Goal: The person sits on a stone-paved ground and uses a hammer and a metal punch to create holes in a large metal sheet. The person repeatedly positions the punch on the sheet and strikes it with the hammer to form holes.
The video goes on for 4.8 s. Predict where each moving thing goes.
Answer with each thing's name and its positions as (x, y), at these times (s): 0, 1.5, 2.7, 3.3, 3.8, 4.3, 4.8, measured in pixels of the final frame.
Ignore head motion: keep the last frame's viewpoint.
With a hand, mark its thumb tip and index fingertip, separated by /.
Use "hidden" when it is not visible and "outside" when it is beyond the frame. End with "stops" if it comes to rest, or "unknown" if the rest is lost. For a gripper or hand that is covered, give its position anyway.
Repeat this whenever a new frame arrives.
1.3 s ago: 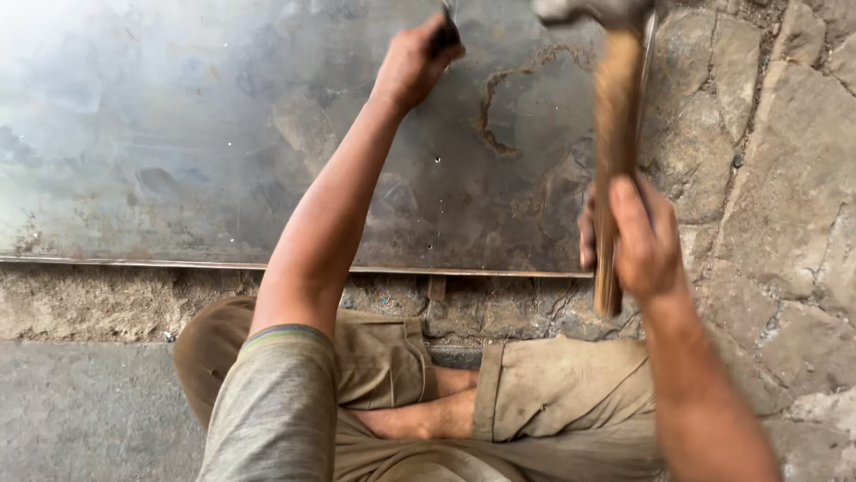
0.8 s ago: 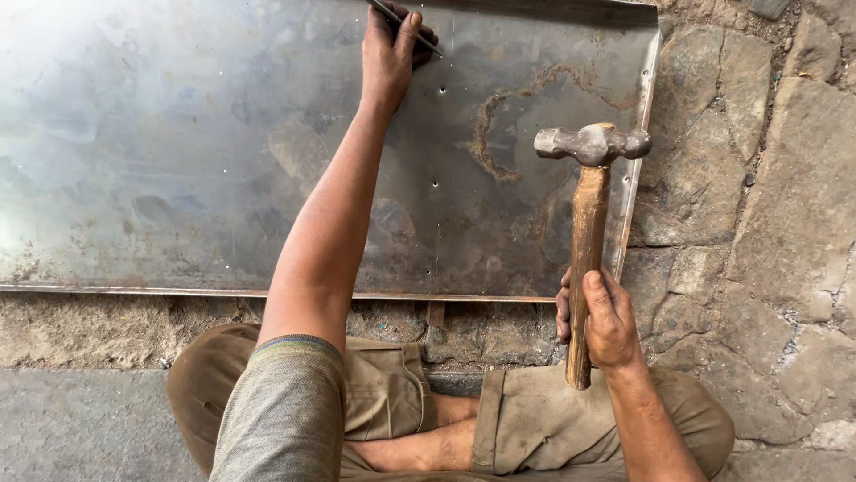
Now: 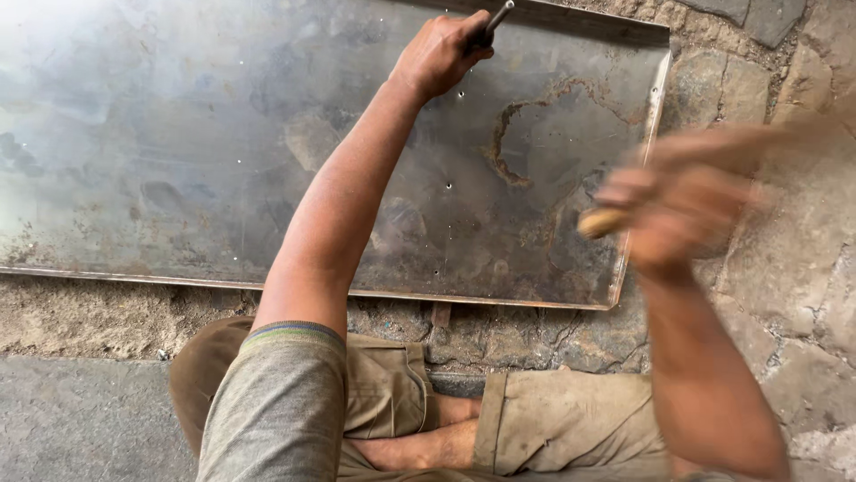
ball-peen hammer with wooden handle: (742, 147) (510, 402) stops
thin metal punch: (491, 24) (106, 252) (291, 236) (298, 237) (293, 230) (295, 219) (290, 223)
large metal sheet: (314, 141) (288, 144) (390, 189) (386, 171) (392, 181) (398, 194) (391, 197)
left hand: (489, 51)/(475, 35) (128, 238)/(137, 250) (307, 235)/(305, 245) (311, 233)/(309, 240) (312, 227)/(308, 238) (309, 220)/(309, 228) (308, 223)/(310, 230)
right hand: (591, 145)/(590, 126) (424, 273)/(427, 264) (556, 270)/(560, 254) (552, 268)/(556, 250) (554, 272)/(554, 250) (556, 260)/(555, 250) (559, 254)/(558, 249)

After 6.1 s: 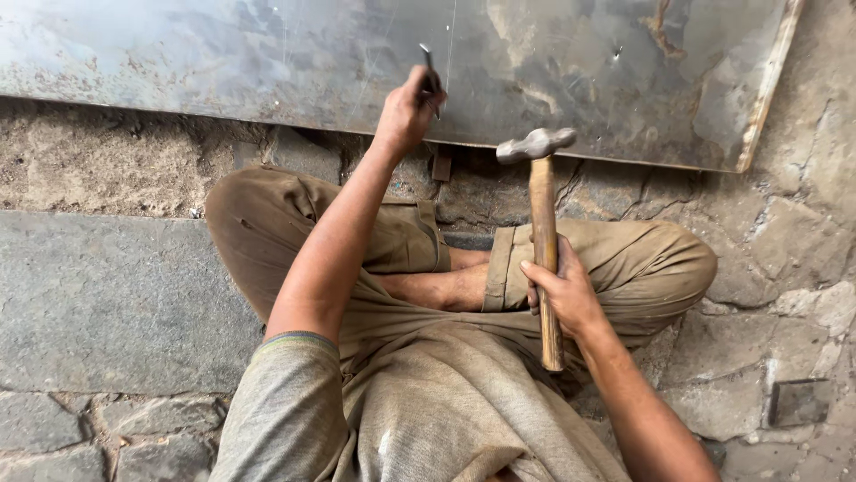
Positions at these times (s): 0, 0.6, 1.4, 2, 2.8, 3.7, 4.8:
ball-peen hammer with wooden handle: (544, 241) (543, 167) (582, 207) (547, 160) (585, 174) (617, 114) (592, 71)
thin metal punch: (432, 80) (446, 110) (423, 77) (440, 98) outside outside outside
left hand: (442, 93)/(431, 86) (452, 116)/(456, 101) (436, 86)/(428, 78) (451, 108)/(440, 98) outside outside outside
right hand: (521, 267)/(529, 245) (535, 204)/(539, 208) (574, 232)/(558, 237) (545, 192)/(541, 201) (580, 200)/(561, 209) (610, 155)/(588, 166) (591, 108)/(567, 126)

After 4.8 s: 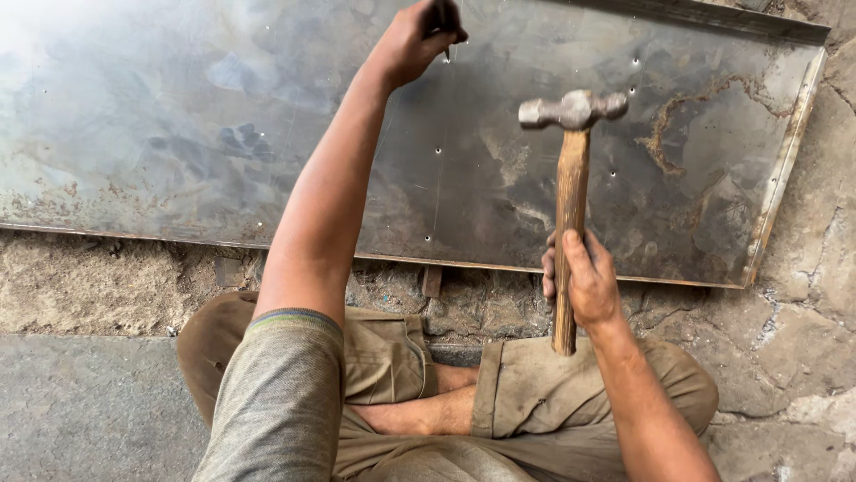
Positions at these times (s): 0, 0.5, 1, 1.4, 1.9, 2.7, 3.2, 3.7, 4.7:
ball-peen hammer with wooden handle: (571, 208) (779, 229) (672, 64) (526, 232) (532, 400) stops
thin metal punch: (445, 24) (469, 22) (467, 32) (444, 33) (126, 239) (296, 207) (318, 227) (320, 232) (304, 225)
large metal sheet: (415, 127) (415, 127) (415, 127) (415, 127) (379, 144) (423, 152) (440, 171) (437, 178) (422, 167)
left hand: (454, 28)/(454, 22) (472, 46)/(460, 35) (469, 57)/(461, 44) (457, 50)/(449, 42) (152, 220)/(151, 231) (322, 209)/(317, 218) (340, 225)/(335, 236) (340, 227)/(340, 239) (321, 219)/(323, 229)
right hand: (573, 233)/(552, 245) (852, 239)/(784, 177) (585, 119)/(577, 128) (541, 272)/(542, 266) (504, 320)/(518, 329) (643, 231)/(635, 226) (626, 249)/(621, 250) (624, 253)/(620, 252) (573, 249)/(571, 248)

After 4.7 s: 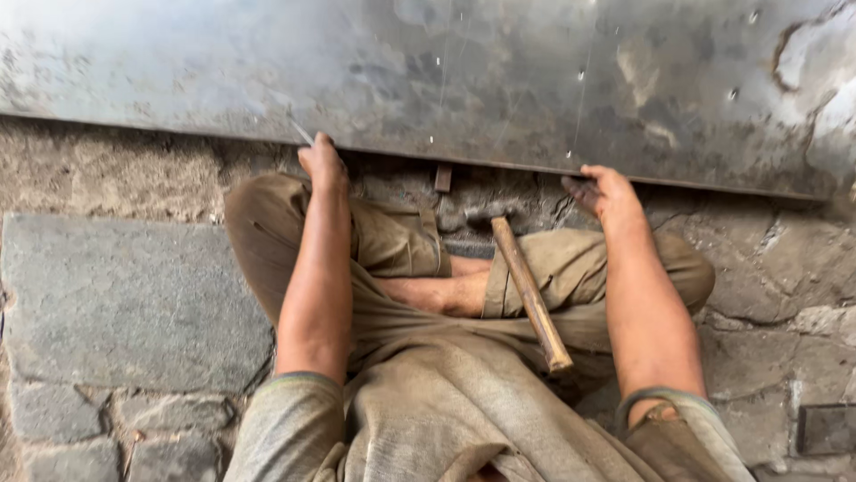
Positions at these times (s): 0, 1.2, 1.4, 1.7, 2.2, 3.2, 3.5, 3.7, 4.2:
ball-peen hammer with wooden handle: (526, 284) (512, 280) (501, 267) (518, 269) (537, 208) (562, 200) (558, 187) (551, 176) (741, 158)
thin metal punch: (310, 141) (391, 98) (404, 93) (407, 95) (437, 116) (389, 20) (398, 15) (401, 9) (463, 30)
large metal sheet: (428, 75) (433, 55) stops
left hand: (327, 134)/(329, 146) (400, 99)/(394, 96) (421, 96)/(407, 91) (423, 100)/(409, 94) (449, 124)/(434, 114) (406, 20)/(393, 16) (416, 16)/(404, 13) (421, 12)/(409, 7) (464, 45)/(457, 33)
right hand: (586, 167)/(585, 167) (499, 295)/(526, 261) (496, 264)/(492, 256) (509, 268)/(507, 274) (541, 246)/(544, 226) (566, 234)/(550, 241) (562, 224)/(547, 231) (556, 214)/(543, 223) (637, 138)/(604, 138)

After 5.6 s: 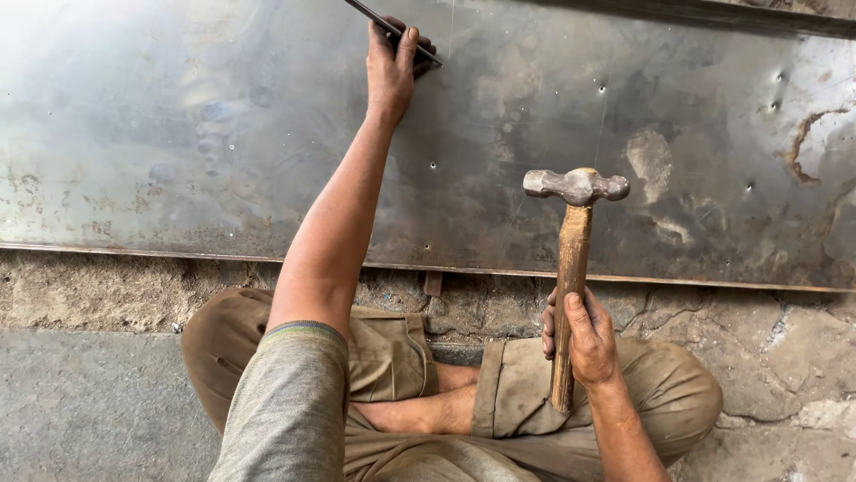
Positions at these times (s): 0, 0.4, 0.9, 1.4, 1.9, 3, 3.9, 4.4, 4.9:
ball-peen hammer with wooden handle: (572, 274) (574, 242) (570, 131) (571, 134) (516, 380) (494, 368) stops
thin metal punch: (395, 31) (439, 27) (460, 16) (452, 19) (138, 185) (300, 209) (337, 242) (338, 228) (347, 230)
large metal sheet: (428, 134) (428, 134) (428, 134) (428, 134) (428, 134) (413, 151) (411, 172) (440, 163) (436, 173)
left hand: (411, 25)/(402, 23) (452, 31)/(442, 23) (479, 46)/(467, 29) (466, 44)/(455, 31) (164, 186)/(154, 176) (323, 198)/(324, 206) (356, 231)/(348, 243) (359, 223)/(353, 231) (365, 216)/(353, 224)
right hand: (573, 292)/(553, 298) (575, 262)/(558, 270) (566, 157)/(571, 175) (573, 168)/(571, 189) (503, 362)/(519, 372) (660, 217)/(653, 212) (664, 241)/(659, 236) (630, 242)/(626, 235) (641, 236)/(639, 228)

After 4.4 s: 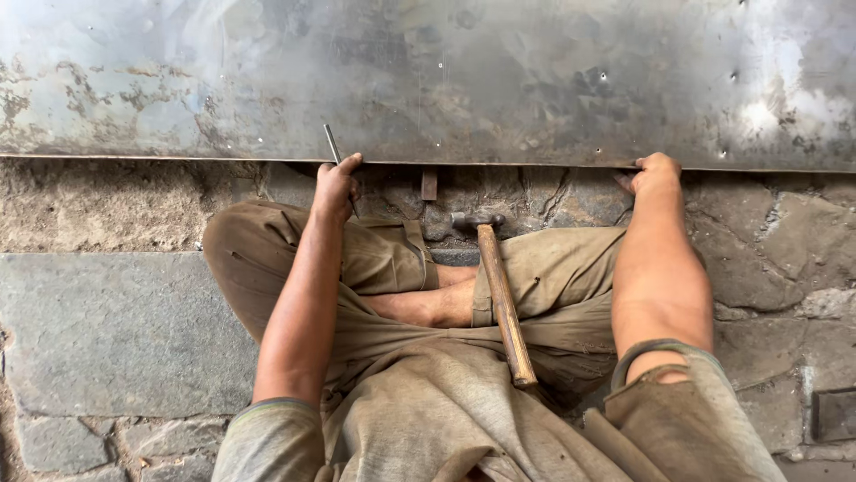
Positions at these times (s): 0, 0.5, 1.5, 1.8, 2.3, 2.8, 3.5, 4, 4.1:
ball-peen hammer with wooden handle: (502, 295) (502, 295) (502, 295) (513, 264) (562, 268) (560, 217) (588, 195) (579, 220) (577, 217)
thin metal punch: (340, 163) (348, 165) (354, 150) (409, 99) (412, 91) (449, 115) (439, 103) (398, 24) (400, 22)
left hand: (359, 157)/(355, 167) (364, 150)/(354, 160) (358, 152)/(370, 148) (419, 97)/(409, 91) (420, 90)/(414, 86) (455, 124)/(449, 111) (447, 106)/(440, 100) (414, 23)/(403, 18) (415, 23)/(403, 17)
right hand: (640, 164)/(637, 159) (652, 156)/(651, 149) (520, 263)/(538, 251) (504, 254)/(493, 257) (547, 296)/(541, 269) (547, 257)/(545, 253) (579, 231)/(557, 234) (574, 242)/(552, 246) (572, 238)/(551, 243)

